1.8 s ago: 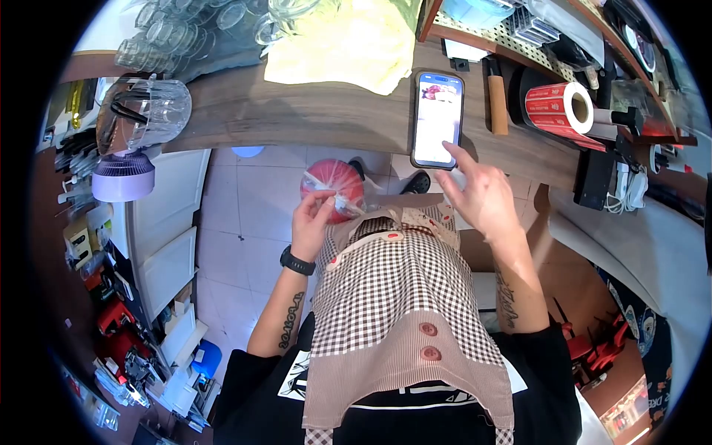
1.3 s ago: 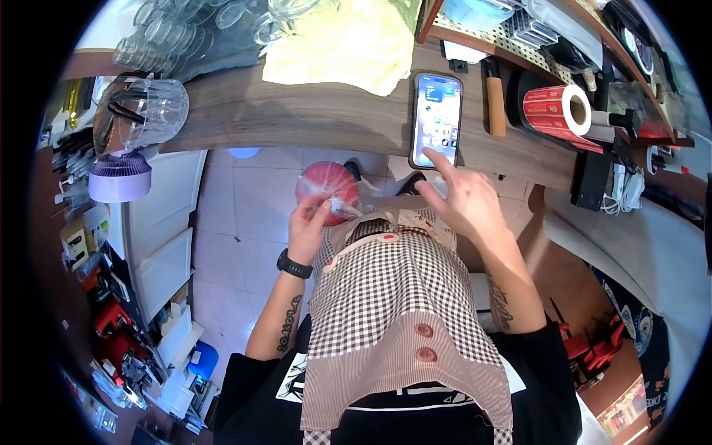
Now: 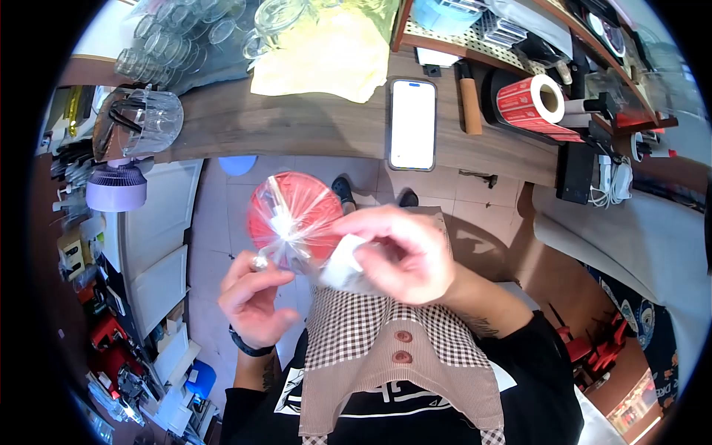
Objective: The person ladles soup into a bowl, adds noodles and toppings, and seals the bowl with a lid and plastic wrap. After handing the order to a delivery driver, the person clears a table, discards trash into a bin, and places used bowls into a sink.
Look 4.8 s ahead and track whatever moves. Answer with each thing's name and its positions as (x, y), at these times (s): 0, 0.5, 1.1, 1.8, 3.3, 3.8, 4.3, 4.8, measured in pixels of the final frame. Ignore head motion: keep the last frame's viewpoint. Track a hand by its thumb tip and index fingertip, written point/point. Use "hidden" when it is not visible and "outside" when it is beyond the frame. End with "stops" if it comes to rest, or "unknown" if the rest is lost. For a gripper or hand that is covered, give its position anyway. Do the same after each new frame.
red-lidded takeout bowl in a clear plastic bag: (294, 218) (457, 264) (403, 292) (362, 268) (396, 287) (385, 287) (347, 265) (323, 233)
white paper receipt: (347, 265) (451, 282) (413, 286) (370, 280) (395, 293) (386, 294) (357, 272) (331, 240)
red sticker label: hidden hidden hidden hidden hidden (572, 181) (431, 196) (458, 182)
left hand: (296, 304)/(285, 278) (419, 293)/(415, 292) (390, 314)/(391, 308) (348, 293)/(354, 291) (375, 302)/(380, 301) (364, 301)/(369, 299) (335, 280)/(337, 276) (310, 254)/(312, 250)
right hand: (364, 251)/(339, 221) (503, 238)/(503, 223) (426, 200)/(416, 173) (458, 175)/(451, 146) (632, 123)/(632, 100) (587, 188)/(588, 187) (440, 210)/(439, 198) (466, 184)/(468, 173)

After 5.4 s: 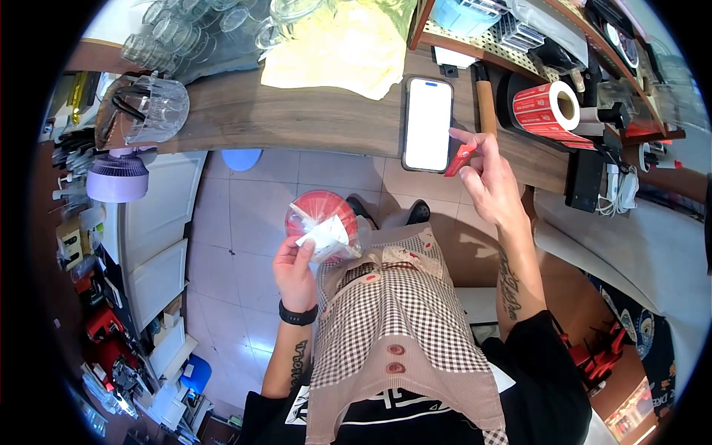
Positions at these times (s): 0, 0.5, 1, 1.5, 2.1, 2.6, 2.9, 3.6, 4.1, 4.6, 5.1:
red-lidded takeout bowl in a clear plastic bag: (322, 224) (322, 226) (342, 235) (359, 244) (374, 253) (375, 255) (376, 254) (428, 261) (442, 258) (440, 275) (430, 286)
white paper receipt: (326, 237) (326, 238) (357, 256) (390, 262) (401, 279) (404, 281) (405, 275) (464, 284) hidden hidden hidden
red sticker label: (459, 160) (472, 168) (403, 222) (415, 262) (414, 247) (416, 250) (415, 242) (455, 264) hidden hidden hidden
left hand: (305, 243)/(306, 239) (305, 247)/(308, 241) (342, 253)/(346, 245) (376, 258)/(382, 250) (390, 266)/(398, 258) (392, 268)/(400, 261) (392, 269)/(397, 257) (375, 252)/(406, 227) (403, 265)/(411, 235) (419, 275)/(414, 246) (414, 285)/(415, 259)
right hand: (469, 172)/(472, 149) (478, 182)/(486, 160) (414, 252)/(432, 213) (417, 263)/(427, 242) (408, 255)/(421, 221) (411, 263)/(429, 203) (416, 259)/(415, 263) (466, 271)/(469, 266) (435, 269)/(438, 264) (421, 261)/(422, 255) (432, 266)/(432, 260)

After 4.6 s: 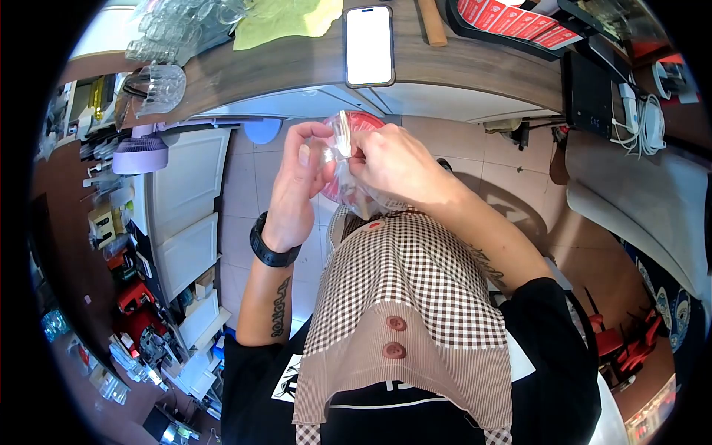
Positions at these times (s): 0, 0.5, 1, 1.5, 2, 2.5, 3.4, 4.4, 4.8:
red-lidded takeout bowl in a clear plastic bag: (352, 158) (352, 177) (313, 161) (304, 142) (533, 251) (638, 306) (682, 306) hidden hidden
smartphone: (368, 46) (368, 46) (368, 46) (370, 46) (568, 299) (610, 287) (650, 301) hidden hidden
white paper receipt: hidden hidden hidden hidden hidden (635, 309) (682, 309) hidden hidden
left hand: (302, 143)/(327, 132) (289, 149)/(328, 146) (241, 165)/(286, 146) (287, 167)/(302, 148) (539, 233)/(530, 237) (649, 298)/(642, 299) (688, 300)/(683, 303) unknown
right hand: (356, 160)/(359, 156) (367, 164)/(363, 156) (349, 164)/(346, 143) (360, 86)/(400, 35) (566, 320)/(580, 290) (609, 309)/(618, 284) (652, 311)/(653, 302) (708, 269)/(708, 268) unknown

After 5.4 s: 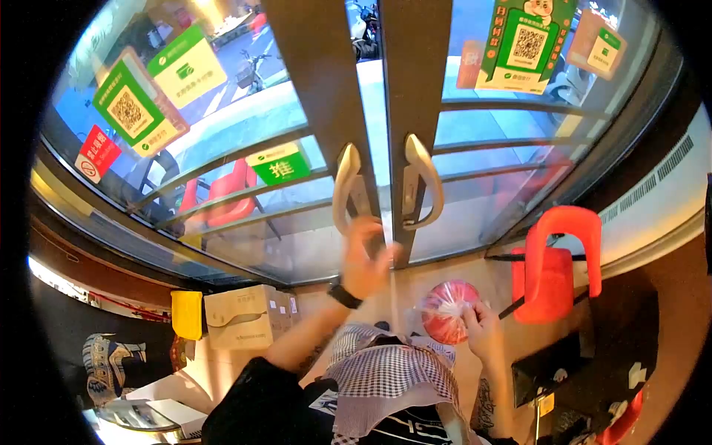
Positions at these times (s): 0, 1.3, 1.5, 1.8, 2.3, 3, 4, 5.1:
red-lidded takeout bowl in a clear plastic bag: (451, 311) (431, 242) (394, 214) (360, 166) (380, 81) (392, 36) (401, 12) hidden
white paper receipt: hidden (435, 253) (401, 223) (367, 174) (381, 92) (392, 40) (402, 14) hidden
glass door with metal handle and green push sign: (245, 156) (206, 186) (194, 208) (183, 239) (255, 405) stops
left hand: (394, 247)/(378, 229) (313, 215)/(301, 210) (301, 241)/(295, 235) (279, 238)/(266, 238) (294, 178)/(289, 179) (326, 125)/(325, 126) (365, 64)/(364, 68) (420, 50)/(421, 52)
right hand: (468, 310)/(465, 319) (438, 241)/(435, 238) (403, 203)/(401, 206) (376, 145)/(376, 147) (383, 69)/(383, 71) (397, 26)/(398, 29) (403, 8)/(404, 8) (388, 21)/(387, 23)

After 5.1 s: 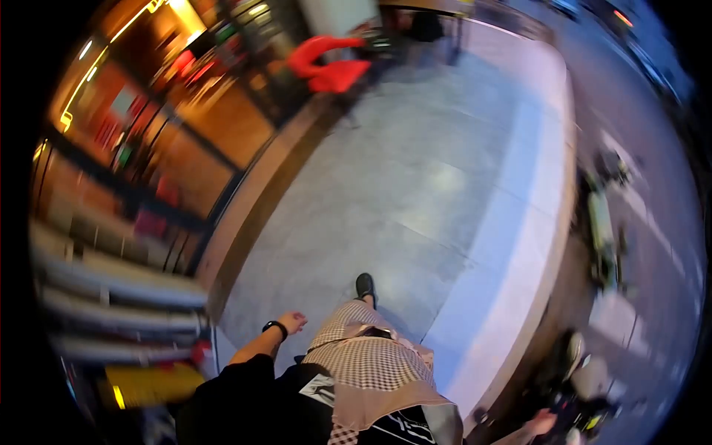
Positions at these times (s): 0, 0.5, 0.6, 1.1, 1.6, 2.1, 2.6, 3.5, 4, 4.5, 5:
glass door with metal handle and green push sign: (255, 74) (255, 74) (255, 74) (255, 74) (255, 74) (249, 28) (248, 39) (231, 59) hidden hidden hidden
left hand: (305, 321)/(304, 322) (263, 279)/(265, 281) (249, 245)/(252, 247) (232, 191)/(234, 195) (207, 116)/(208, 117) (206, 103)/(207, 104) (191, 110)/(193, 112) (191, 99)/(192, 101) (185, 94)/(185, 97) (168, 109)/(169, 111) (158, 112)/(159, 114)
right hand: (554, 413)/(554, 408) (401, 216)/(401, 218) (391, 185)/(392, 187) (265, 83)/(268, 83) (228, 52)/(231, 50) (227, 50)/(227, 52) (206, 101)/(211, 101) (216, 45)/(219, 35) (219, 67)/(222, 67) (185, 78)/(186, 78) (175, 87)/(176, 87)

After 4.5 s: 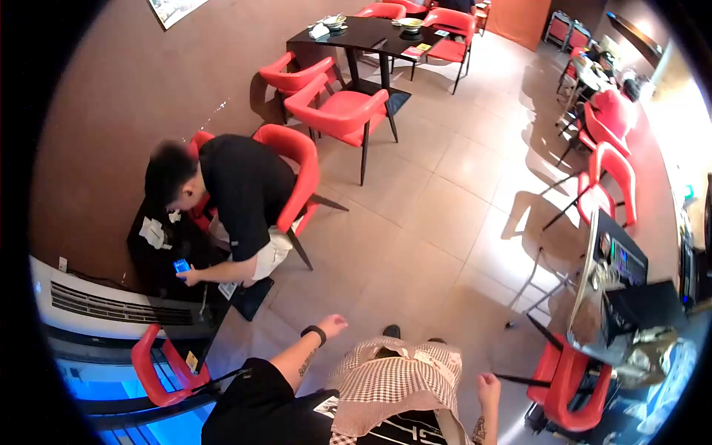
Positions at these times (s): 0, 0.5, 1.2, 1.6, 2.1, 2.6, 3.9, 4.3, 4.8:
left hand: (345, 326)/(343, 323) (397, 202)/(393, 207) (408, 74)/(407, 79) (450, 74)/(451, 77) (472, 62)/(472, 63) (410, 5)/(407, 4) (397, 23)/(396, 25) (396, 24)/(396, 25) (406, 17)/(408, 18)
right hand: (479, 377)/(478, 376) (523, 217)/(523, 222) (491, 72)/(493, 75) (477, 42)/(483, 43) (474, 44)/(474, 46) (399, 12)/(398, 13) (381, 10)/(380, 11) stops

